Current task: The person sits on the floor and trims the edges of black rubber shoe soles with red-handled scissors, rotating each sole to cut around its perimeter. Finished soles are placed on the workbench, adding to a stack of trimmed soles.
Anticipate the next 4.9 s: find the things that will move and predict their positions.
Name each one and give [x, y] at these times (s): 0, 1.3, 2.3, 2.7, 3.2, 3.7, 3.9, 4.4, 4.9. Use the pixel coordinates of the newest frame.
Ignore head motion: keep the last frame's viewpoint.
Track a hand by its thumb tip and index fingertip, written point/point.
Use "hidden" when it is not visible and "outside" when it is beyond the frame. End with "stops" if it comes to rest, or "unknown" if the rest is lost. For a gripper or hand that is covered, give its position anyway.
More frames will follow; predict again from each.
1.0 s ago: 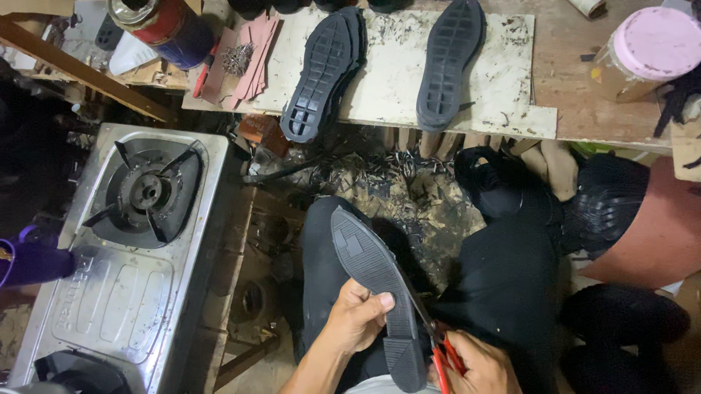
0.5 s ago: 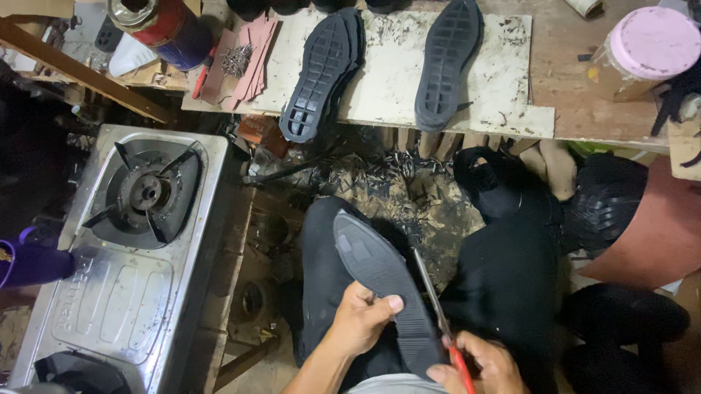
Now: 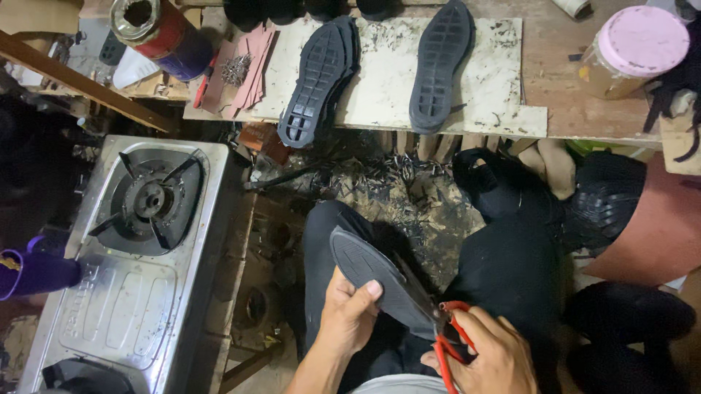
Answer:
black rubber shoe sole: [386, 285] [389, 304] [397, 309] [389, 314] [383, 334] [422, 328] [434, 307] [345, 251] [351, 259]
red-handled scissors: [438, 320] [449, 339] [440, 320] [456, 337] [481, 364] [455, 309] [490, 290] [448, 323] [446, 329]
left hand: [377, 286]/[371, 256] [385, 309]/[385, 282] [384, 305]/[390, 293] [381, 312]/[385, 302] [376, 335]/[380, 326] [417, 349]/[422, 321] [411, 385]/[446, 372] [357, 275]/[345, 239] [355, 281]/[343, 244]
right hand: [425, 354]/[447, 310] [441, 379]/[455, 334] [428, 366]/[447, 310] [457, 380]/[466, 334] outside/[503, 371] [439, 340]/[451, 321] [452, 322]/[457, 303] [445, 361]/[451, 316] [442, 369]/[449, 317]

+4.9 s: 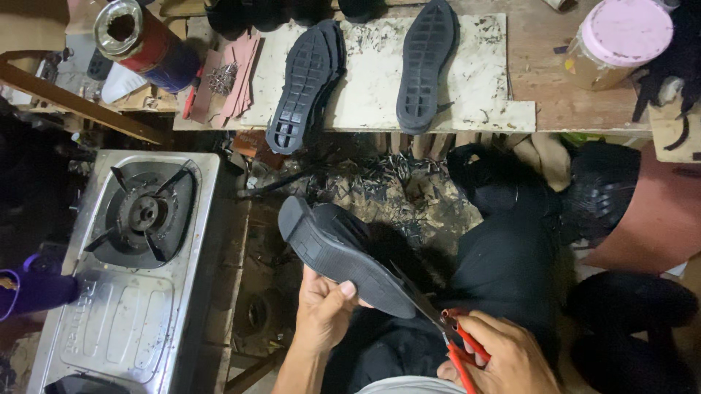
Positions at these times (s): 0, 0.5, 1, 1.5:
black rubber shoe sole: [346, 262] [352, 269] [352, 274] [357, 277]
left hand: [351, 284]/[338, 246] [355, 292]/[343, 252] [355, 300]/[344, 258] [358, 305]/[352, 263]
right hand: [443, 368]/[449, 315] [444, 373]/[453, 320] [445, 376]/[452, 330] [447, 375]/[454, 334]

